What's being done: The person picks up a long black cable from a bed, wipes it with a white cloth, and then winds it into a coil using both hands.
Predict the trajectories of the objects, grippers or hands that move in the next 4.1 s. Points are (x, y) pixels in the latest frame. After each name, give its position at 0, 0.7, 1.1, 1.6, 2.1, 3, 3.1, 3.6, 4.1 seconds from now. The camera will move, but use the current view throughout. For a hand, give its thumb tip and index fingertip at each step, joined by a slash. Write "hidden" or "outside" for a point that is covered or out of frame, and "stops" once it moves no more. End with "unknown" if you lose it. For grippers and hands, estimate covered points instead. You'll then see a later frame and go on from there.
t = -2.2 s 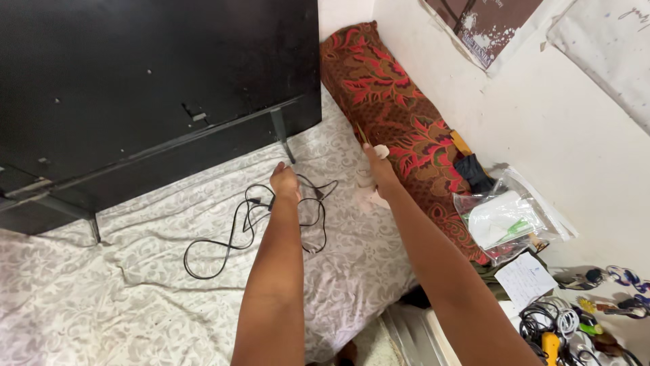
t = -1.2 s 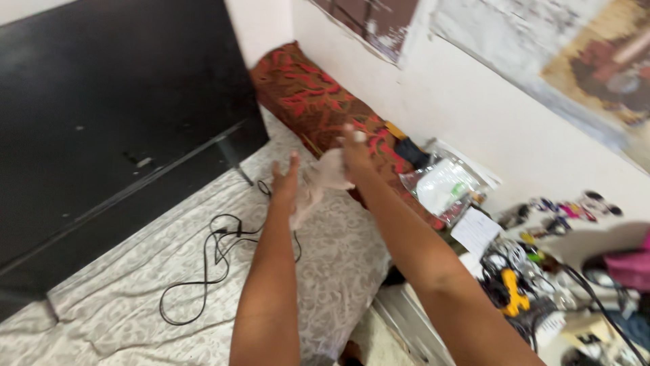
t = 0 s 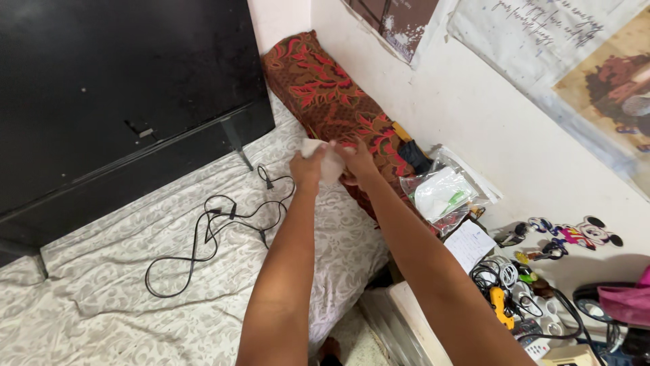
white cloth: (327, 160) (322, 180) (339, 202) (365, 225) (398, 236) (467, 294) (470, 298) (490, 297) (479, 298)
left hand: (324, 146)/(316, 151) (286, 157)/(303, 170) (294, 179)/(313, 188) (330, 192)/(345, 201) (366, 204)/(375, 212) (430, 256)/(435, 259) (432, 261)/(435, 264) (449, 263)/(453, 272) (436, 290)/(429, 285)
right hand: (335, 143)/(353, 137) (319, 173)/(321, 169) (341, 190)/(341, 191) (366, 213)/(368, 212) (398, 225)/(398, 223) (465, 286)/(471, 275) (469, 291)/(480, 281) (488, 289)/(493, 284) (475, 294)/(482, 285)

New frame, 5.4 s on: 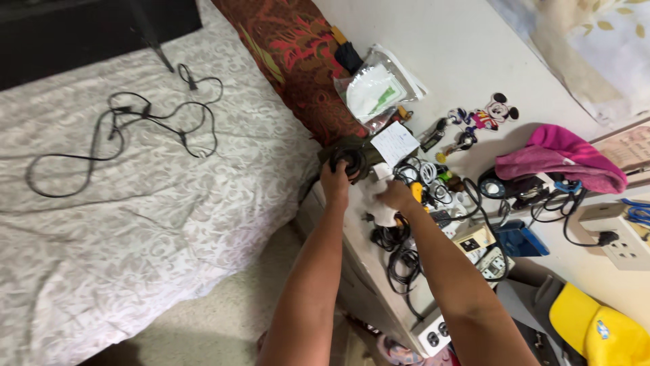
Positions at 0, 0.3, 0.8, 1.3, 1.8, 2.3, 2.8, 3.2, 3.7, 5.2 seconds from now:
white cloth: (382, 201) (339, 161) (243, 109) (157, 50) (97, 10) outside outside outside outside outside
coiled black cable: (349, 164) (325, 159) (238, 113) (188, 94) (119, 51) (62, 47) (32, 41) (18, 28) (66, 37) outside
left hand: (343, 161)/(339, 155) (323, 152)/(313, 150) (250, 121)/(256, 121) (196, 81)/(206, 84) (119, 30)/(128, 38) (49, 22)/(85, 36) (0, 21)/(43, 24) (4, 16)/(26, 22) (71, 36)/(81, 37) outside
right hand: (374, 198)/(386, 186) (353, 135)/(330, 139) (259, 89)/(250, 94) (183, 61)/(179, 64) (137, 25)/(138, 35) (52, 7)/(78, 26) outside/(61, 16) outside/(34, 4) outside/(89, 21) outside/(3, 8)

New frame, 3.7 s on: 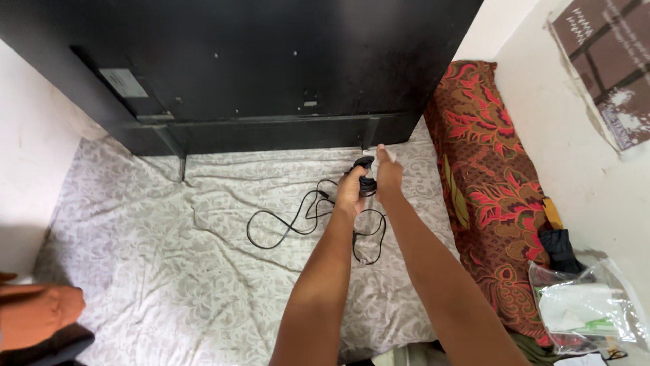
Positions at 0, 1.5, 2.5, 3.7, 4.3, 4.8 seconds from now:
white cloth: (387, 158) (345, 135) (319, 133) (377, 201) (391, 168) (421, 225)
coiled black cable: (365, 176) (325, 144) (304, 152) (317, 165) (378, 185) (377, 185)
left hand: (364, 170)/(366, 168) (325, 143)/(315, 133) (302, 142)/(300, 150) (308, 169)/(313, 164) (376, 187)/(374, 183) (377, 194)/(374, 185)
right hand: (382, 147)/(377, 157) (332, 130)/(333, 132) (302, 136)/(307, 135) (378, 176)/(376, 185) (386, 162)/(383, 168) (422, 197)/(431, 207)

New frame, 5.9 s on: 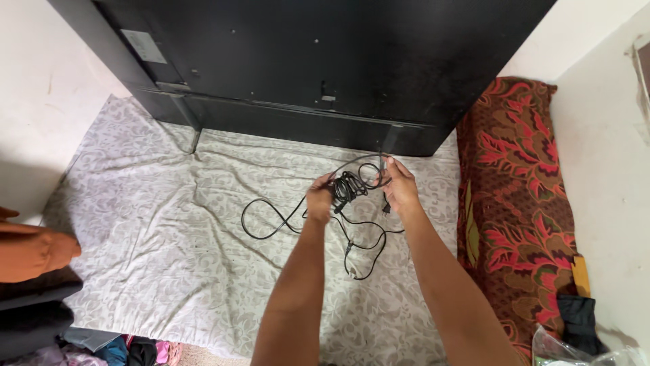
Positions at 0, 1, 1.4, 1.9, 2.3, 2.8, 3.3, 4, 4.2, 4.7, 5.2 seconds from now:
coiled black cable: (350, 184) (315, 192) (308, 202) (311, 195) (310, 195) (303, 193) (303, 186) (303, 188) (297, 182) (262, 156) (272, 149)
left hand: (331, 184)/(333, 174) (300, 167)/(307, 170) (287, 137)/(305, 140) (231, 121)/(233, 115) (282, 110)/(272, 104) (292, 99)/(297, 109) (230, 39)/(242, 29) (265, 90)/(272, 120) (253, 87)/(272, 125) (203, 79)/(208, 77) (252, 105)/(270, 141)
right hand: (391, 159)/(382, 157) (319, 152)/(320, 152) (293, 154)/(295, 153) (344, 146)/(340, 153) (286, 122)/(285, 123) (300, 94)/(302, 94) (303, 115)/(306, 111) (272, 112)/(274, 116) (272, 104)/(281, 104) (250, 150)/(246, 142) (260, 122)/(266, 118)

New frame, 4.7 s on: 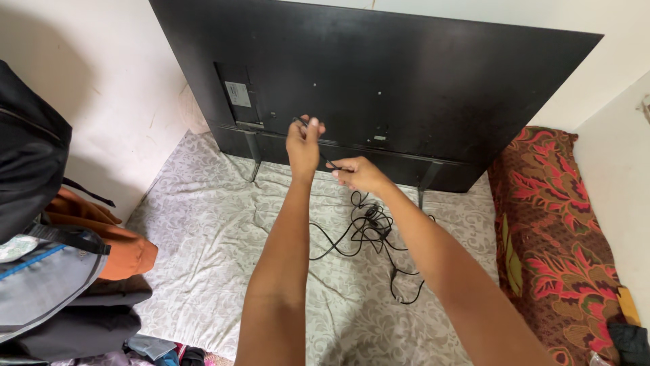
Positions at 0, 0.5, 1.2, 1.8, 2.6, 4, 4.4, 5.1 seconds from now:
coiled black cable: (345, 178) (353, 173) (360, 162) (331, 139) (350, 158) (366, 155) (322, 131) (377, 169)
left hand: (313, 116)/(311, 115) (341, 137)/(348, 167) (353, 139)/(361, 150) (335, 117)/(339, 126) (328, 129)/(343, 145) (354, 134)/(362, 146) (305, 116)/(317, 114) (374, 141)/(378, 163)
right hand: (334, 174)/(329, 167) (348, 150)/(350, 147) (367, 131)/(361, 141) (335, 169)/(330, 172) (359, 153)/(351, 150) (373, 141)/(368, 132) (358, 179)/(356, 165) (383, 149)/(384, 148)

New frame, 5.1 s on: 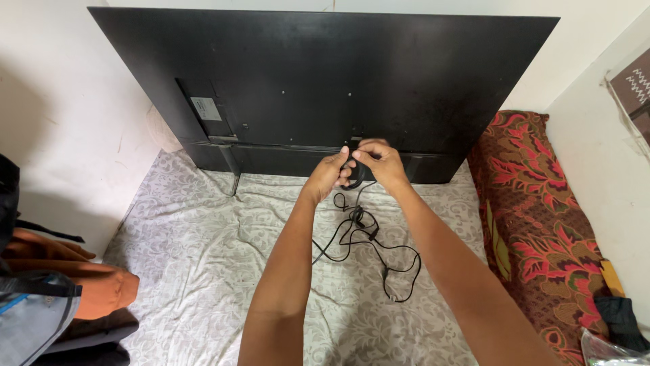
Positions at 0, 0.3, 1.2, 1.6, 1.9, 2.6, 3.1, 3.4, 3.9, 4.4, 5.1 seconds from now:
coiled black cable: (352, 173) (359, 170) (369, 128) (381, 161) (392, 159) (392, 160) (375, 142) (357, 123) (377, 159) (392, 173) (366, 137)
left hand: (345, 145)/(353, 166) (358, 144)/(360, 167) (376, 130)/(373, 126) (378, 139)/(377, 156) (388, 139)/(395, 156) (386, 136)/(393, 151) (362, 124)/(372, 132) (360, 115)/(364, 118) (381, 136)/(376, 156) (392, 147)/(396, 162) (376, 134)/(367, 134)
right hand: (355, 152)/(357, 151) (367, 144)/(366, 147) (373, 171)/(372, 169) (391, 153)/(395, 152) (401, 145)/(395, 140) (399, 139)/(389, 138) (390, 155)/(385, 147) (371, 175)/(369, 167) (382, 158)/(385, 155) (396, 148)/(390, 147) (380, 171)/(378, 164)

